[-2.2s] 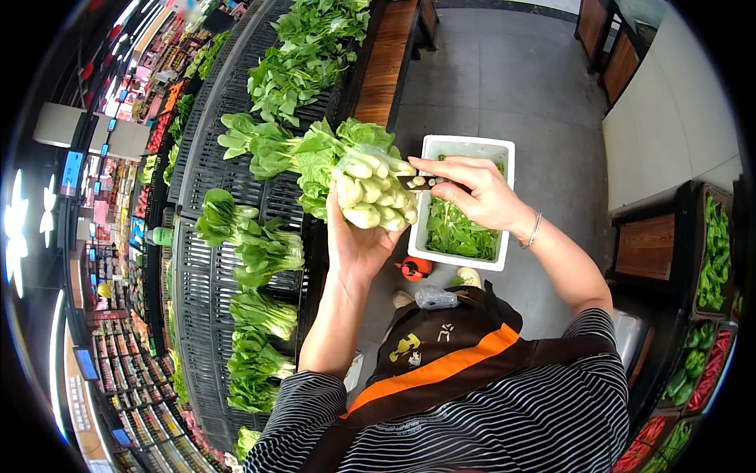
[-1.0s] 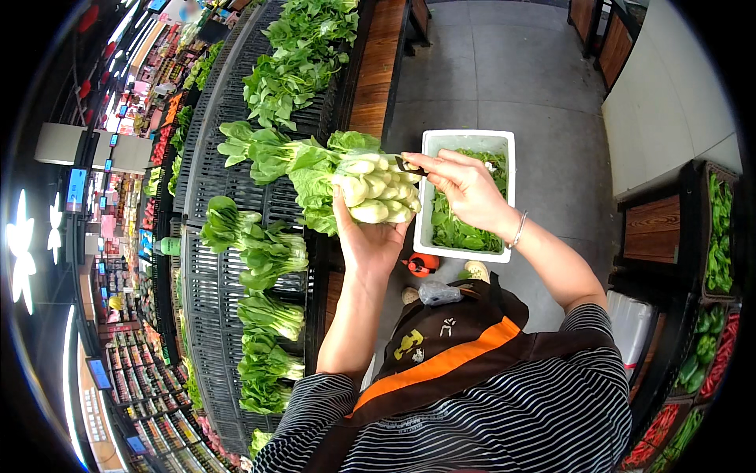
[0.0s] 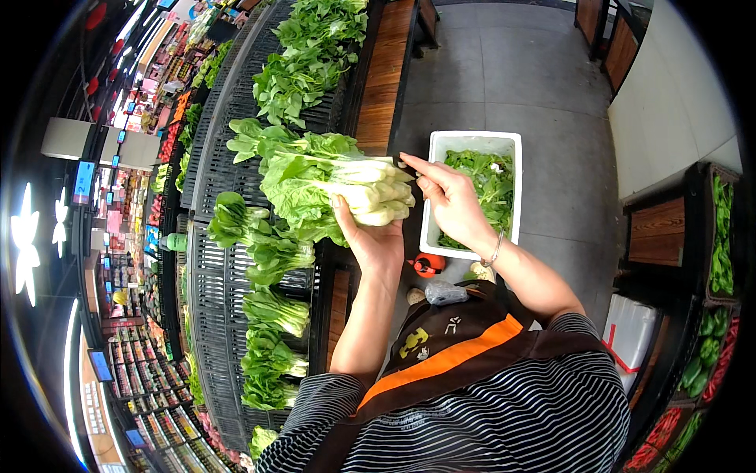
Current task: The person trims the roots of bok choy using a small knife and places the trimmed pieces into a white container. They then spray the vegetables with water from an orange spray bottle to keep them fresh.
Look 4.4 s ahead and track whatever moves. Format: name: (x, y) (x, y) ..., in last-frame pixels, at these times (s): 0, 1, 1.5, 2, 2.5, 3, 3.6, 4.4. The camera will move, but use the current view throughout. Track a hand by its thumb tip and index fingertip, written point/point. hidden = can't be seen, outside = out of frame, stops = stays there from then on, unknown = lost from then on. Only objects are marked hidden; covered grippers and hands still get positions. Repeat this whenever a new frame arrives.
large-leaf bok choy bunch with white stems: (337, 189) (302, 191) (274, 257) (246, 396) (271, 429) (276, 426) stops
small knife: (405, 166) (469, 215) (477, 186) hidden hidden hidden hidden (458, 201)
left hand: (332, 200)/(357, 175) (302, 235)/(325, 196) (300, 276)/(307, 256) (265, 398)/(264, 393) (288, 425)/(286, 428) (304, 418)/(296, 420) (332, 392)/(342, 392) (240, 246)/(248, 257)
right hand: (422, 180)/(405, 155) (459, 165)/(467, 188) (468, 162)/(469, 169) (480, 169)/(474, 180) (431, 191)/(430, 200) (440, 182)/(435, 202) (447, 155)/(453, 145) (457, 193)/(452, 200)

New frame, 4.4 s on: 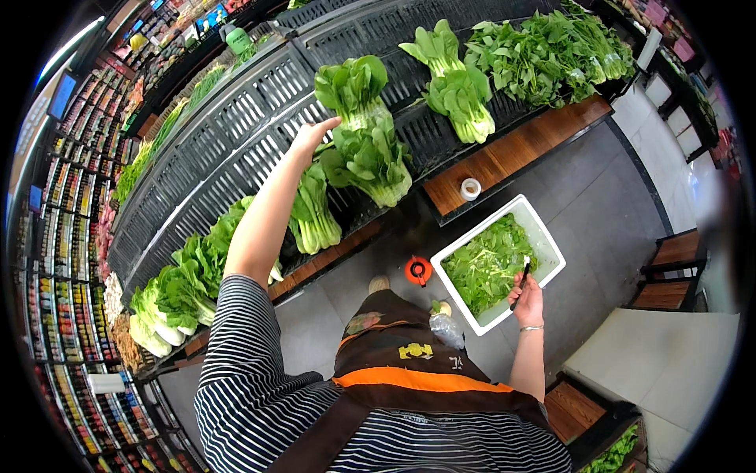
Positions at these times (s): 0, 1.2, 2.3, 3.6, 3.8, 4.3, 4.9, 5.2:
small knife: (523, 279) hidden hidden (345, 138) (356, 93) (536, 165) (547, 224) (549, 243)
baby bok choy bunch with pale green stems: (352, 91) (366, 89) (274, 86) (211, 149) (219, 148) (340, 85) (472, 152) (492, 166)
loose bok choy leaf: (318, 152) (318, 152) (318, 152) (319, 151) (320, 113) (467, 141) hidden hidden
left hand: (339, 119)/(322, 130) (378, 107)/(351, 94) (258, 91)/(280, 91) (189, 163)/(208, 154) (200, 161)/(220, 152) (315, 83)/(342, 83) (445, 124)/(485, 138) (469, 133)/(507, 153)
right hand: (528, 274)/(521, 274) (427, 105)/(432, 103) (404, 90)/(405, 89) (346, 141)/(344, 138) (354, 98)/(351, 94) (523, 150)/(526, 144) (521, 270)/(522, 272) (530, 270)/(532, 271)

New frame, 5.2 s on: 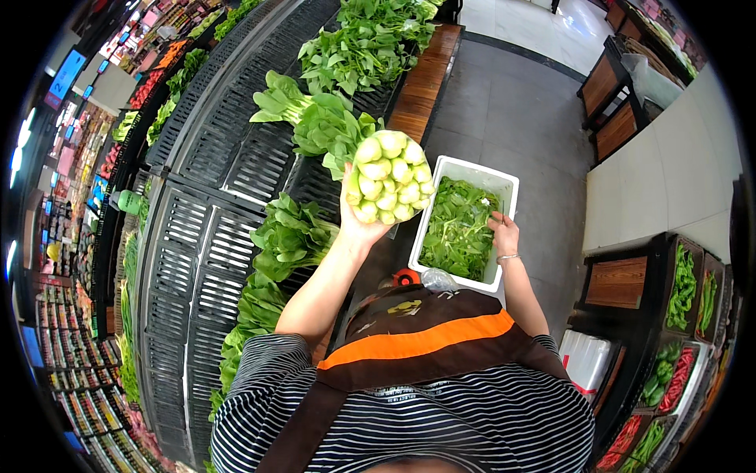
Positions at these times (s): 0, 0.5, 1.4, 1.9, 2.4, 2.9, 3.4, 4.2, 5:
small knife: (486, 188) (508, 205) hidden hidden hidden hidden (481, 227) (423, 212) (438, 198)
baby bok choy bunch with pale green stems: (384, 175) (386, 157) (438, 192) (468, 192) (472, 198) (428, 171) (409, 176) (402, 176) (397, 182)
left hand: (348, 161)/(391, 150) (382, 173)/(387, 154) (436, 219)/(430, 181) (452, 245)/(418, 156) (443, 236)/(423, 159) (419, 198)/(421, 166) (380, 173)/(415, 169) (381, 170)/(416, 168) (388, 188)/(417, 179)
right hand: (490, 216)/(492, 215) (493, 205)/(493, 206) (468, 178)/(442, 178) (470, 228)/(444, 231) (468, 199)/(439, 193) (463, 188)/(442, 194) (493, 216)/(457, 224) (430, 231)/(437, 195) (441, 219)/(444, 201)

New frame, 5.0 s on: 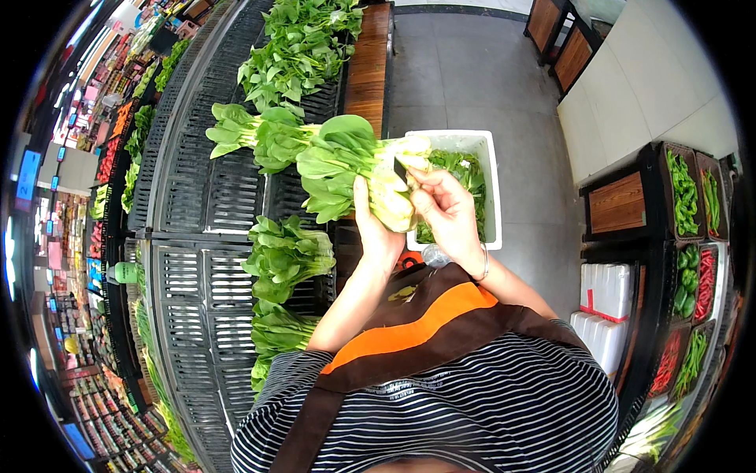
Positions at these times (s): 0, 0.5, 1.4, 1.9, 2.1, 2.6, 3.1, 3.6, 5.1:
small knife: (404, 174) (453, 158) (401, 180) (423, 173) (428, 168) (439, 148) (477, 147) (457, 148) (486, 162)
baby bok choy bunch with pale green stems: (360, 171) (359, 162) (400, 163) (418, 162) (420, 160) (425, 154) (425, 146) (422, 139) (458, 143)
left hand: (353, 180)/(380, 163) (336, 170)/(368, 148) (371, 157)/(409, 145) (401, 152)/(433, 145) (408, 149)/(441, 142) (416, 146)/(449, 138) (407, 137)/(439, 126) (403, 133)/(432, 123) (438, 139)/(464, 132)
right hand: (413, 195)/(410, 175) (461, 157)/(448, 142) (424, 194)/(407, 159) (445, 187)/(433, 152) (448, 183)/(440, 150) (451, 165)/(450, 142) (482, 150)/(471, 136) (464, 162)/(461, 135) (488, 178)/(493, 146)

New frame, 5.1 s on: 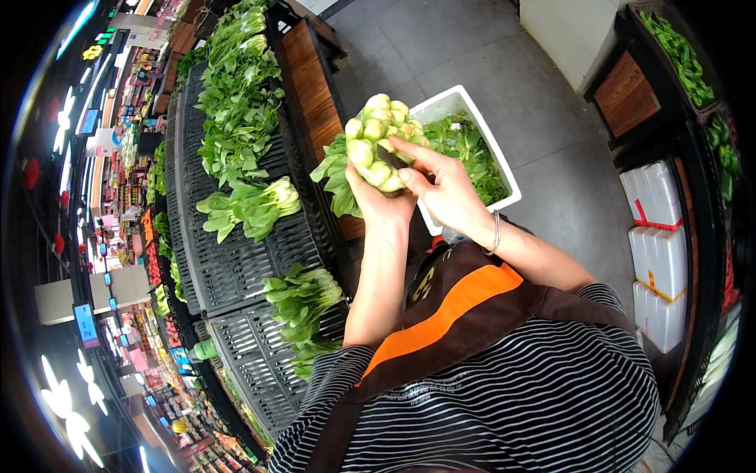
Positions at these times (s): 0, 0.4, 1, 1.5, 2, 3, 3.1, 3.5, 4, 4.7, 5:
small knife: (393, 160) (403, 145) (431, 109) (417, 124) (394, 146) (444, 232) (450, 235) (467, 236) (445, 225) (431, 242) (446, 245)
baby bok choy bunch with pale green stems: (371, 149) (373, 151) (368, 148) (362, 166) (362, 186) (426, 247) (427, 248) (429, 246) (422, 248) (424, 248) (431, 250)
left hand: (347, 160)/(373, 133) (356, 158)/(381, 131) (339, 153)/(367, 125) (335, 166)/(366, 143) (339, 181)/(369, 166) (401, 234)/(432, 231) (404, 233)/(435, 231) (404, 230)/(437, 229) (400, 232)/(429, 226) (403, 233)/(432, 228) (407, 232)/(440, 232)
right hand: (404, 174)/(393, 139) (413, 162)/(401, 139) (439, 125)/(431, 113) (418, 135)/(408, 110) (413, 148)/(424, 159) (462, 234)/(476, 232) (468, 237)/(483, 236) (482, 244)/(494, 245) (462, 228)/(471, 229) (446, 232)/(451, 224) (460, 236)/(464, 231)

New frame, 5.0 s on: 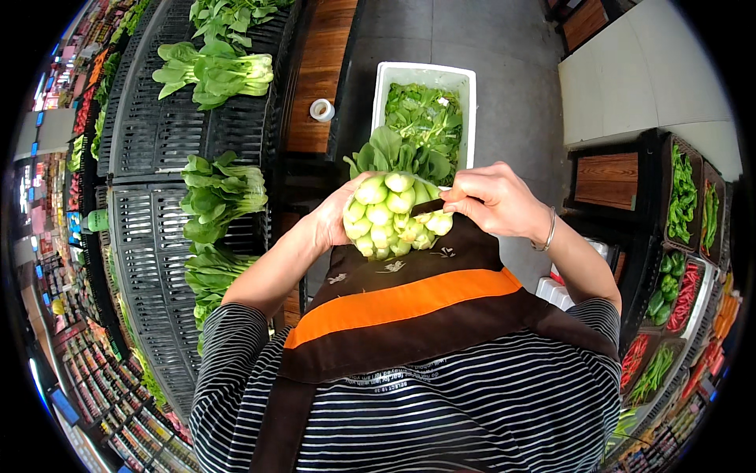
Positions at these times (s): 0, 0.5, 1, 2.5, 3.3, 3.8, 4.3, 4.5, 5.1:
small knife: (430, 206) (437, 212) (442, 208) (402, 195) (453, 84) (451, 96) (416, 107) (413, 114) (419, 128)
baby bok choy bunch with pale green stems: (396, 201) (397, 197) (394, 196) (397, 202) (338, 83) (350, 62) (354, 89) (357, 99) (367, 113)
left hand: (381, 172)/(414, 188) (385, 167)/(416, 185) (382, 168)/(416, 180) (393, 178)/(421, 189) (340, 84)/(341, 81) (336, 53)/(356, 54) (335, 85)/(364, 83) (335, 92)/(369, 91) (339, 102)/(384, 103)
right hand: (450, 204)/(455, 202) (455, 216)/(461, 211) (458, 209)/(465, 205) (429, 196)/(442, 191) (460, 98)/(458, 91) (451, 108)/(448, 103) (427, 125)/(426, 98) (429, 131)/(416, 89) (447, 142)/(419, 100)

